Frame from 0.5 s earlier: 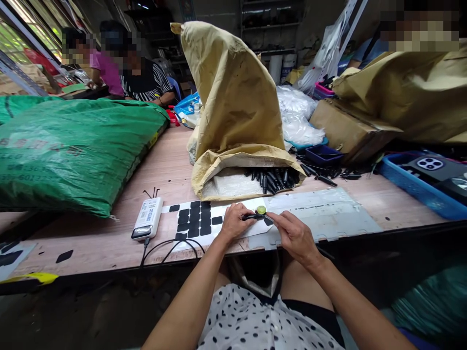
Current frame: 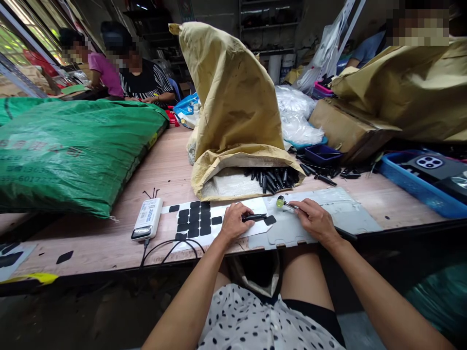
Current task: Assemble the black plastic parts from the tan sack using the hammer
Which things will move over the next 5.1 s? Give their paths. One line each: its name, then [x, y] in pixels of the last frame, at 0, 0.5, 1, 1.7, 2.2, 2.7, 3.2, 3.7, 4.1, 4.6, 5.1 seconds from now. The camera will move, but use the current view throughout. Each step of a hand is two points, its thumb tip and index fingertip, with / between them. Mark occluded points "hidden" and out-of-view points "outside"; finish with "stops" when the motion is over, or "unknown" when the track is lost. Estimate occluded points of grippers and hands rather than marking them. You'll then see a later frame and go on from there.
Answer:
small hammer with yellow tip and black handle: [312, 217] [315, 216] [315, 215] [314, 215] [315, 215] [309, 217] [284, 231] [300, 223] [310, 213] stops
black plastic tube part: hidden hidden hidden [258, 182] [259, 197] [252, 216] [246, 216] [250, 218] [250, 218] [274, 267] hidden
left hand: [252, 221]/[253, 215] [253, 221]/[253, 215] [265, 281]/[267, 278] [264, 187]/[262, 187] [261, 199]/[258, 197] [254, 219]/[252, 215] [253, 221]/[252, 216] [251, 221]/[251, 217] [252, 222]/[250, 216] [273, 268]/[273, 263] [279, 267]/[277, 262]
right hand: [297, 209]/[290, 203] [297, 210]/[291, 204] [297, 209]/[292, 205] [297, 209]/[292, 205] [297, 209]/[292, 205] [294, 210]/[286, 201] [273, 223]/[260, 214] [285, 215]/[276, 206] [293, 208]/[287, 203] stops

